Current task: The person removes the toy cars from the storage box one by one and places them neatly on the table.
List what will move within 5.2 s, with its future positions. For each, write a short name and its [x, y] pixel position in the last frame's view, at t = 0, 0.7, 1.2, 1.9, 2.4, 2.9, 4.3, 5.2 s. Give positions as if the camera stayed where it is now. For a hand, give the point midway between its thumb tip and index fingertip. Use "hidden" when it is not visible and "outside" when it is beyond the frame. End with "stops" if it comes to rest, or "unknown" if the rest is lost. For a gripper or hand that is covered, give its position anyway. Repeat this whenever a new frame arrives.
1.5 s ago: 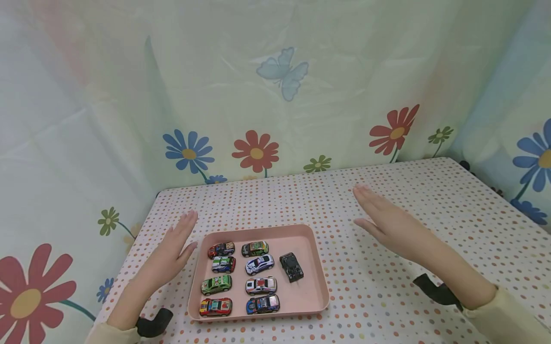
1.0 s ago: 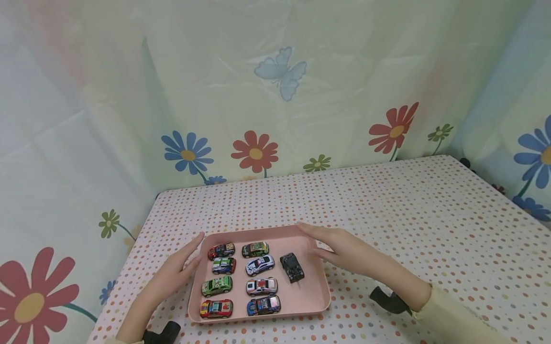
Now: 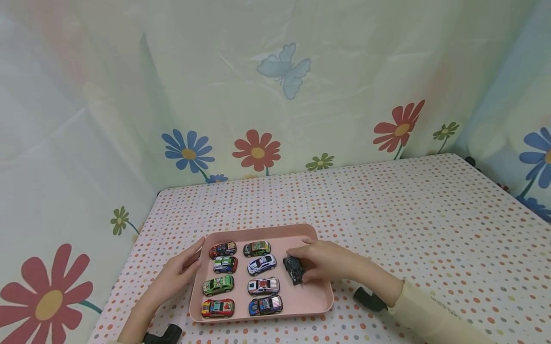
dark green toy military vehicle: [294, 269] [292, 269] [298, 251] [328, 217] stops
right hand: [307, 267] [306, 268] [312, 250] [341, 216] [343, 221] [340, 215] [287, 248] [275, 266]

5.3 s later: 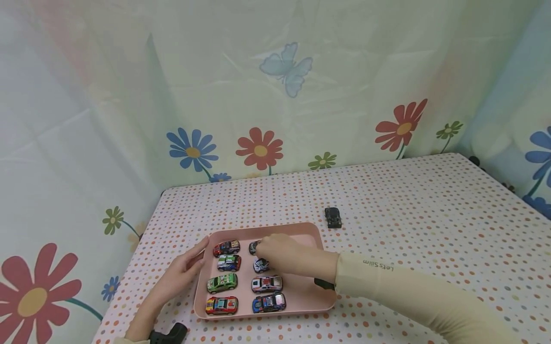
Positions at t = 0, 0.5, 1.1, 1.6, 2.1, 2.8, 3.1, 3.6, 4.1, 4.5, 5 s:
white and blue toy car: [262, 265] [248, 266] [310, 205] [356, 206] [364, 210] [350, 210] stops
right hand: [278, 263] [266, 264] [324, 207] [370, 207] [379, 211] [365, 212] [361, 211] [335, 201] [275, 223] [272, 249] [276, 251]

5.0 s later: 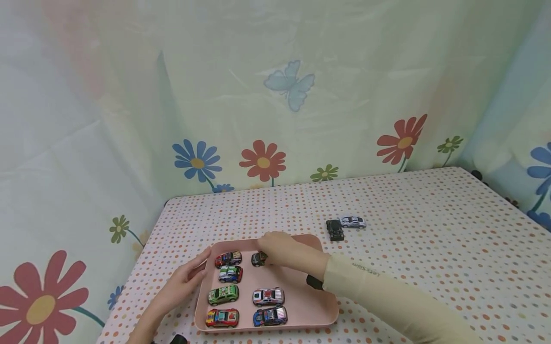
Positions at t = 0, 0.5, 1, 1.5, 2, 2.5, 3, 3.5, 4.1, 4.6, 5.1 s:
black and green toy car: [259, 259] [258, 259] [256, 247] [312, 217] [357, 229] [362, 240] [355, 240] stops
right hand: [277, 261] [277, 261] [273, 250] [325, 221] [371, 231] [378, 243] [371, 246] [365, 239] [301, 246] [279, 285] [284, 297]

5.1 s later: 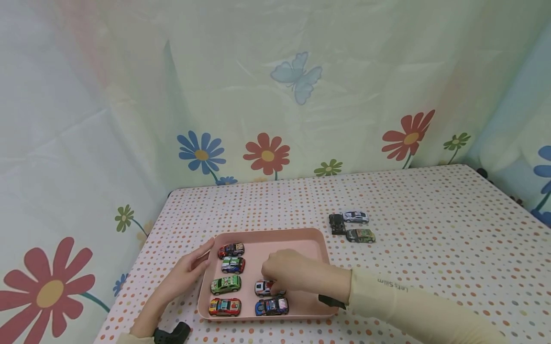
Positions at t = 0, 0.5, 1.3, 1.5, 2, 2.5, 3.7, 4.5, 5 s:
white and red toy car: [266, 288] [269, 286] [257, 278] [262, 266] [315, 233] [361, 247] [365, 256] stops
right hand: [286, 290] [288, 284] [277, 279] [279, 268] [329, 236] [375, 249] [383, 260] [303, 259] [280, 296]

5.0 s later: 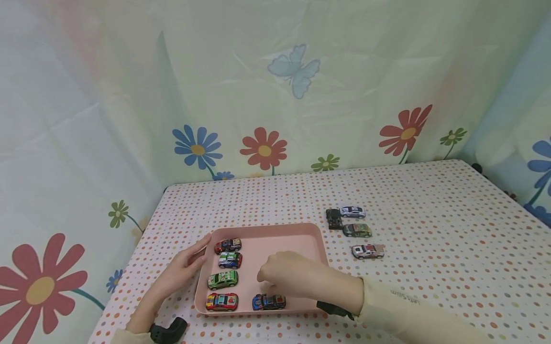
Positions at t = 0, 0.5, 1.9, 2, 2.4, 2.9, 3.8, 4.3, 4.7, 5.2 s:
blue and black toy car: [269, 302] [261, 302] [255, 303] [252, 297] [253, 264] [301, 226] [378, 209] [386, 213] [386, 214] [390, 214]
right hand: [278, 291] [282, 303] [270, 298] [267, 295] [271, 267] [317, 230] [396, 211] [403, 214] [403, 214] [387, 197]

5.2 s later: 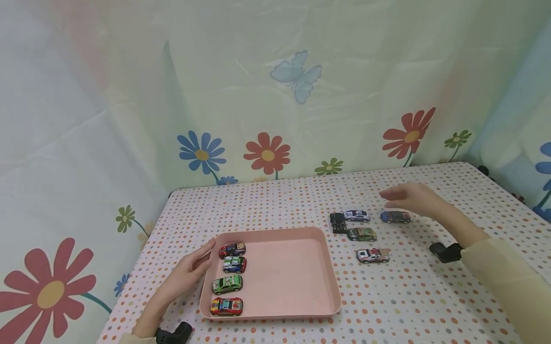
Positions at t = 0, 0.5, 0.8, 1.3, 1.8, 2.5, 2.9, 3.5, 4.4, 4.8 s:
white, green and blue striped toy car: [234, 264] [234, 264] [234, 264] [234, 264] [232, 264] [235, 251] [262, 233] [344, 206] [410, 229] [405, 231]
right hand: [392, 200] [303, 202] [262, 225] [245, 257] [250, 267] [252, 250] [278, 234] [362, 208] [429, 231] [425, 234]

